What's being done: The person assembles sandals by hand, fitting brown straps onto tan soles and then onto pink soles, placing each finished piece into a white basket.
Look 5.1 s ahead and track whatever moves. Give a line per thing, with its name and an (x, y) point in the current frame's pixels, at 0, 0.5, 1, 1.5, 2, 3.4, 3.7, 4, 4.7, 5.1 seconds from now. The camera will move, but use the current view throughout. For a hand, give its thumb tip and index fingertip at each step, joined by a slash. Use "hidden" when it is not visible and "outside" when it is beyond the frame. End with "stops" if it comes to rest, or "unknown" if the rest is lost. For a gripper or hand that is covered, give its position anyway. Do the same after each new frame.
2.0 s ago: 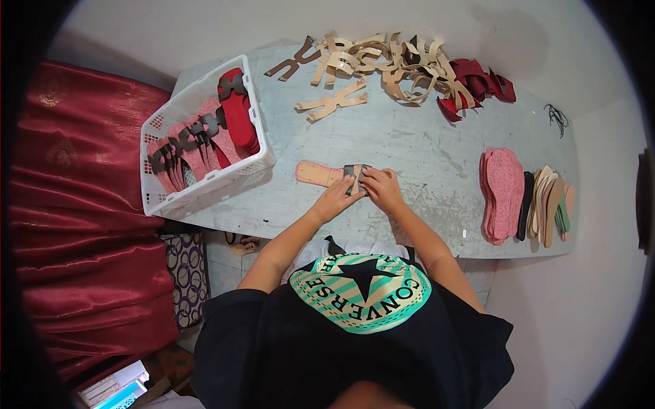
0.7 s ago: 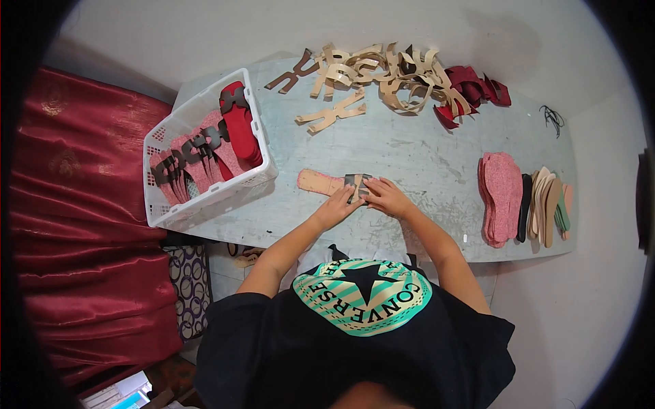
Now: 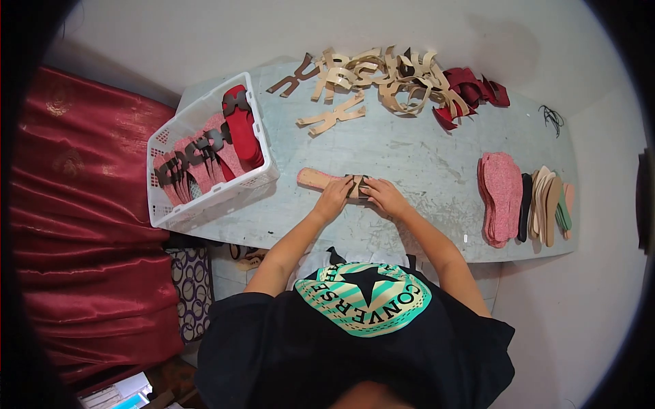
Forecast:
pink sandal with brown strap: (337, 184) (341, 188) (299, 217) (237, 233) (213, 214) (215, 147) (218, 148) (224, 148) (227, 149) (220, 146)
left hand: (349, 197)/(352, 181) (347, 188)/(354, 180) (304, 214)/(320, 192) (239, 226)/(245, 202) (214, 194)/(211, 183) (221, 128)/(214, 133) (221, 131)/(214, 137) (223, 132)/(216, 138) (228, 135)/(216, 140) (220, 132)/(210, 142)
right hand: (367, 202)/(362, 189) (372, 193)/(365, 182) (332, 209)/(320, 196) (254, 212)/(245, 206) (214, 177)/(212, 176) (223, 153)/(224, 150) (222, 173)/(224, 169) (230, 180)/(232, 172) (237, 181)/(235, 170) (228, 170)/(228, 168)

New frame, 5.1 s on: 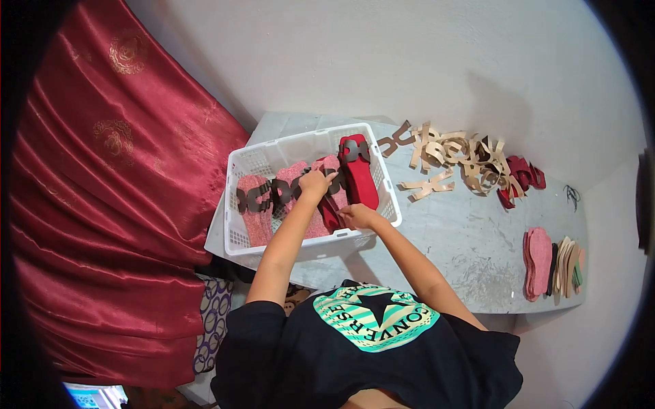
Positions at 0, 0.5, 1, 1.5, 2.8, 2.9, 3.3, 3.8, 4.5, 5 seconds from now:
pink patterned sole: (540, 261) (540, 261) (540, 261) (540, 261) (545, 264) (548, 259) (521, 232) (473, 206) (363, 157) (369, 164)
left hand: (337, 175)/(318, 182) (385, 168)/(367, 172) (489, 234)/(478, 230) (523, 276)/(518, 271) (539, 266)/(531, 268) (542, 256)/(533, 259) (540, 231)/(538, 225) (483, 211)/(483, 201) (370, 159)/(368, 147) (374, 162)/(369, 152)
right hand: (342, 216)/(338, 213) (398, 199)/(391, 194) (497, 250)/(493, 244) (525, 297)/(523, 294) (544, 289)/(540, 291) (540, 289)/(538, 291) (515, 273)/(513, 274) (471, 249)/(468, 248) (415, 188)/(412, 189) (385, 169)/(380, 160)

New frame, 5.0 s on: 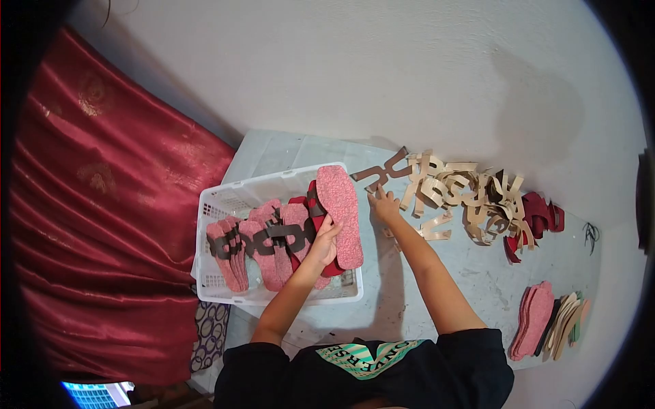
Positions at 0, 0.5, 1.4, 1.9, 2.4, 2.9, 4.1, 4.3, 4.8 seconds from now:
pink patterned sole: (342, 216) (342, 216) (416, 302) (412, 340) (403, 340) stops
brown H-shaped strap: (386, 172) (390, 171) (486, 346) (441, 335) (420, 320) (420, 321) (412, 329) stops
left hand: (341, 222)/(340, 205) (343, 223)/(341, 206) (414, 324)/(426, 305) (405, 359)/(421, 340) (396, 361)/(408, 338) (394, 367)/(404, 338) (396, 365)/(406, 339) (395, 364)/(405, 336) (402, 339)/(415, 326)
right hand: (373, 207)/(369, 195) (383, 196)/(381, 182) (501, 343)/(505, 334) (468, 345)/(479, 327) (443, 352)/(462, 333) (435, 349)/(447, 336) (439, 355)/(440, 344) stops

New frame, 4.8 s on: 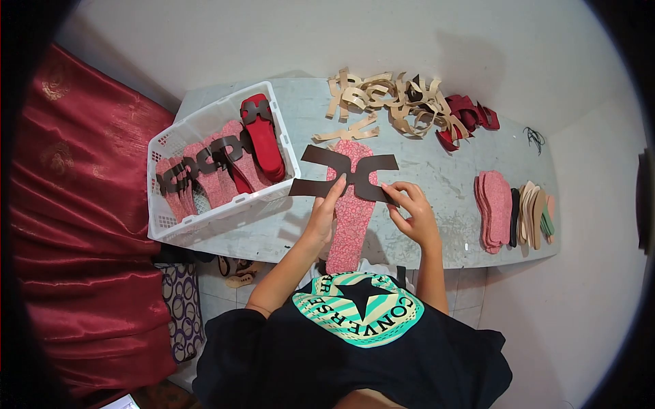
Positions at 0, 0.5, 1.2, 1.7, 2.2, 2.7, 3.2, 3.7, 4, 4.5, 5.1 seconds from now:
pink patterned sole: (352, 206) (352, 207) (332, 222) stops
brown H-shaped strap: (351, 178) (352, 178) (343, 214) stops
left hand: (342, 178)/(353, 173) (348, 179)/(351, 172) (346, 217)/(361, 201) (345, 223)/(343, 219) (346, 237)/(342, 218) (346, 230)/(341, 212) (349, 231)/(348, 215) (346, 231)/(347, 212) (345, 231)/(349, 212) (345, 232)/(355, 218) (345, 230)/(355, 218)
right hand: (392, 209)/(384, 186) (393, 208)/(385, 186) (403, 210)/(399, 190) (370, 231)/(378, 215) (354, 245)/(368, 217) (357, 241)/(368, 217) (358, 240)/(368, 218) (357, 241)/(368, 217) (370, 244)/(377, 223) (373, 247)/(376, 227) (365, 234)/(365, 213)

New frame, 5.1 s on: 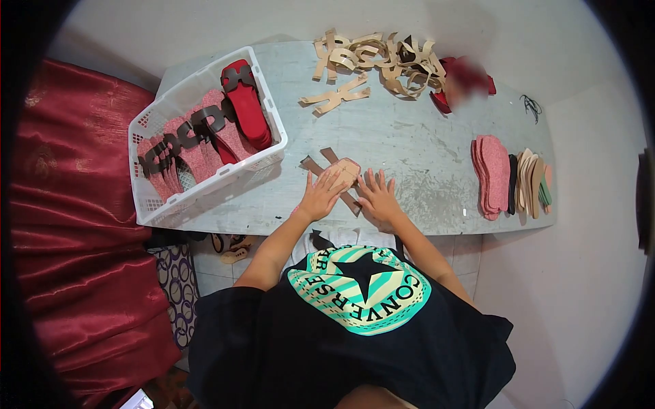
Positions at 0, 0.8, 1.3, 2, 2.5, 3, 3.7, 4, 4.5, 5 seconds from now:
right hand: (359, 199)/(358, 177) (364, 185)/(359, 177) (358, 180)/(354, 176) (349, 176)/(347, 173) (347, 177)/(354, 143) (345, 177)/(371, 151) (348, 177)/(381, 153) (348, 178)/(382, 152) unknown

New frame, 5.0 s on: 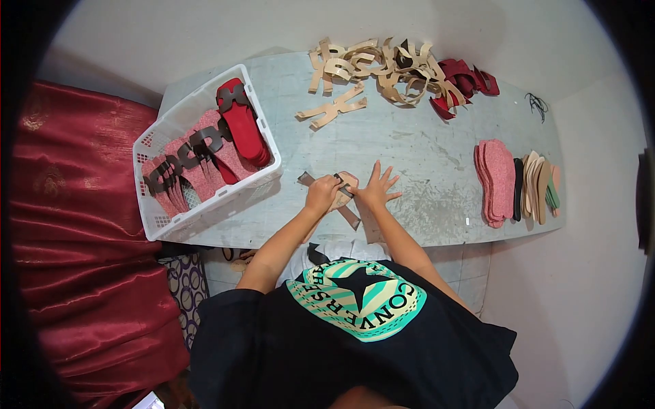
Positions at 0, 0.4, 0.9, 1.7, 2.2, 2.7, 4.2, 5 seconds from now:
left hand: (340, 185)/(339, 182) (337, 194)/(340, 183) (336, 195)/(340, 183) (341, 210)/(341, 185) (312, 214)/(342, 189) (316, 214)/(343, 189) (320, 215)/(342, 189) unknown

